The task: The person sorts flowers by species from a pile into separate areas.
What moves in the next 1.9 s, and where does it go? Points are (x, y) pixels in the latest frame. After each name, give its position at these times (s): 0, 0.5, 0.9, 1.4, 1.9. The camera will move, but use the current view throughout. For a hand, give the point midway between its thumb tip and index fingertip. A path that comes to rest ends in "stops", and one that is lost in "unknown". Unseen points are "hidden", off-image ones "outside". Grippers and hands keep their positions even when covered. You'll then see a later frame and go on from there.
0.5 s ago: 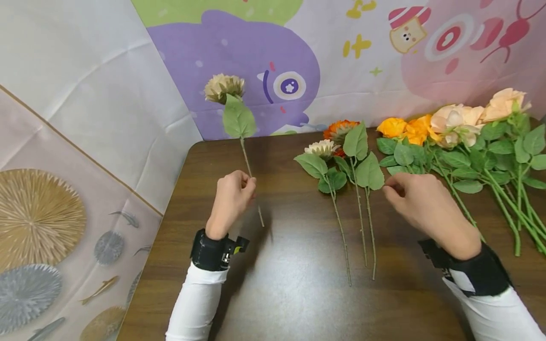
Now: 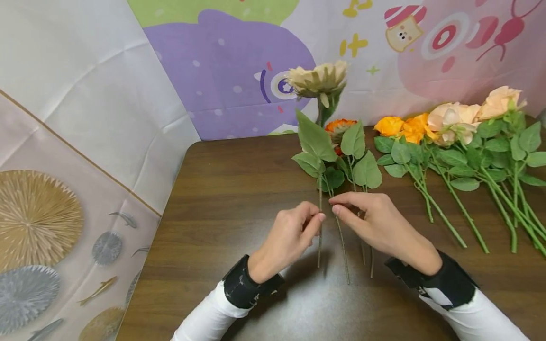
cream sunflower with leafy stem: (321, 156) (323, 168) (312, 170) (305, 174) (308, 182)
left hand: (314, 215) (326, 231) (316, 229) (307, 222) (306, 231)
right hand: (326, 205) (323, 213) (312, 205) (317, 201) (322, 202)

